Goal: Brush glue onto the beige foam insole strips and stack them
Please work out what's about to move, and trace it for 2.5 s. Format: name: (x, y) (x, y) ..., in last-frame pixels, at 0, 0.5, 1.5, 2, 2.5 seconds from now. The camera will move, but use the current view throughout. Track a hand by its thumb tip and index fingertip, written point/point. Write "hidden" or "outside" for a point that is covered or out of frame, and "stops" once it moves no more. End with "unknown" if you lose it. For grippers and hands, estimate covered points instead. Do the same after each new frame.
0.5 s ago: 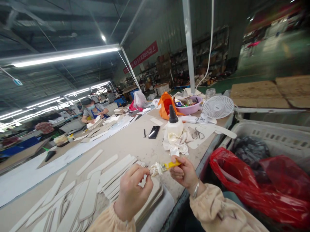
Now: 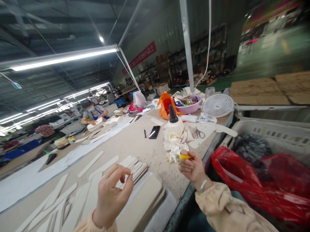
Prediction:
yellow-handled glue brush: (180, 157) (187, 161) (218, 141) (215, 139) (215, 139)
left hand: (131, 173)/(131, 178) (152, 171)/(151, 177) (182, 148)/(181, 149) (188, 154)/(185, 152) (181, 146)/(181, 147)
right hand: (187, 152)/(187, 155) (193, 152)/(193, 157) (224, 140)/(226, 142) stops

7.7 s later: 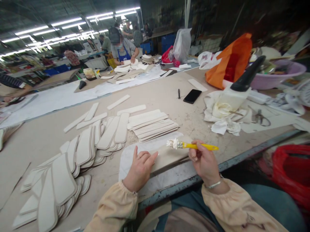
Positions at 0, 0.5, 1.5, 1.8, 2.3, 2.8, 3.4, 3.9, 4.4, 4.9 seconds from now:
yellow-handled glue brush: (192, 146) (193, 147) (168, 158) (196, 148) (181, 158) (163, 166) (197, 158) (220, 154) (188, 155) (199, 157)
left hand: (151, 162)/(158, 154) (126, 164)/(123, 151) (148, 174)/(138, 154) (147, 173)/(139, 154) (148, 174)/(139, 154) (148, 174)/(137, 153) (148, 173)/(138, 154) stops
right hand: (197, 143)/(193, 144) (198, 144)/(194, 144) (167, 155)/(166, 157) (194, 145)/(193, 147) (181, 155)/(178, 155) (162, 164)/(159, 166) (195, 156)/(192, 157) (220, 152)/(216, 150) (188, 154)/(185, 152) (197, 157)/(193, 153)

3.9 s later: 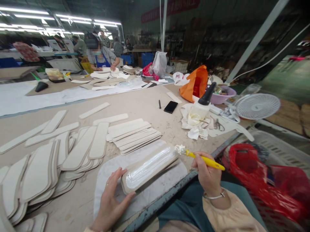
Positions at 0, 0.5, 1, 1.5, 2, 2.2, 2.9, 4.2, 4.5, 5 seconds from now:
yellow-handled glue brush: (198, 157) (173, 163) (182, 163) (168, 170) (192, 158) (195, 159) (217, 151) (209, 150) (208, 150) (216, 150)
left hand: (131, 190)/(122, 170) (131, 191)/(122, 170) (131, 190)/(122, 170) (132, 191)/(123, 170) (130, 191)/(122, 171) (130, 194)/(121, 172) (121, 131)/(119, 129) (123, 134)/(120, 133) (122, 133)/(119, 133) (117, 132)/(116, 135)
right hand: (197, 156)/(195, 154) (173, 161)/(170, 160) (180, 163)/(177, 160) (168, 171)/(164, 168) (190, 158)/(188, 155) (192, 157)/(190, 155) (220, 149)/(215, 149) (214, 149)/(209, 149) (214, 149)/(208, 149) (216, 149)/(212, 146)

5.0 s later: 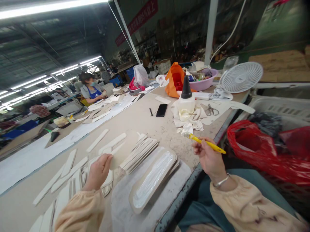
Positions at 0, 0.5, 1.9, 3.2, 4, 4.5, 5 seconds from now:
yellow-handled glue brush: (202, 142) (181, 149) (167, 152) (167, 163) (172, 159) stops
off-white foam strip: (124, 151) (154, 180) (149, 181) (147, 185) (150, 186) (152, 181) (152, 181)
left hand: (112, 157)/(113, 160) (133, 190)/(136, 196) (128, 216)/(136, 203) (128, 220)/(136, 207) (136, 209)/(140, 228) (135, 208)/(143, 219) (136, 208)/(139, 220)
right hand: (201, 141)/(199, 139) (176, 158)/(178, 151) (163, 159)/(163, 154) (165, 171)/(162, 167) unknown

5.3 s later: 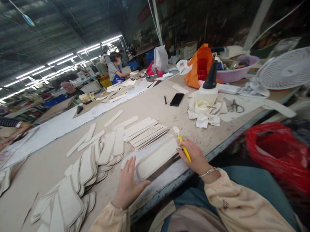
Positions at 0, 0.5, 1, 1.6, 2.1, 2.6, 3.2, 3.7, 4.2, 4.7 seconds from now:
yellow-handled glue brush: (182, 144) (183, 144) (188, 140) (189, 135) (199, 134) (208, 135) (206, 135) (219, 132) (196, 139) (197, 138)
beige foam insole piece: (157, 158) (157, 158) (157, 158) (159, 159) (163, 163) (183, 174) (192, 166) (180, 174) (178, 169) (184, 169)
off-white foam strip: (158, 159) (160, 156) (160, 156) (162, 159) (168, 163) (189, 175) (196, 166) (182, 174) (180, 169) (187, 168)
left hand: (147, 179)/(135, 159) (148, 174)/(144, 155) (146, 170)/(141, 154) (149, 172)/(144, 162) unknown
right hand: (179, 150)/(178, 146) (180, 149)/(178, 145) (183, 145)/(184, 141) (181, 144)/(186, 138) (189, 141)/(199, 136) (198, 145)/(211, 137) (197, 143)/(208, 137) (212, 137)/(221, 136) (185, 145)/(193, 143) (186, 142)/(194, 143)

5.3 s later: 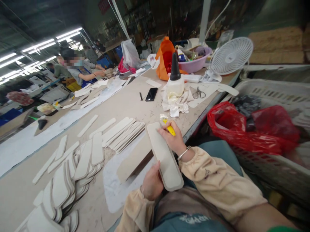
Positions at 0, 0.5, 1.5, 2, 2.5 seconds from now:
beige foam insole piece: (164, 157) (167, 158) (166, 160) (167, 160) (168, 162)
off-white foam strip: (164, 157) (167, 158) (166, 160) (167, 160) (168, 162)
left hand: (160, 159)/(170, 158) (173, 172)/(175, 167) (171, 175)/(175, 168) (171, 177)/(174, 169) (157, 161)/(167, 158)

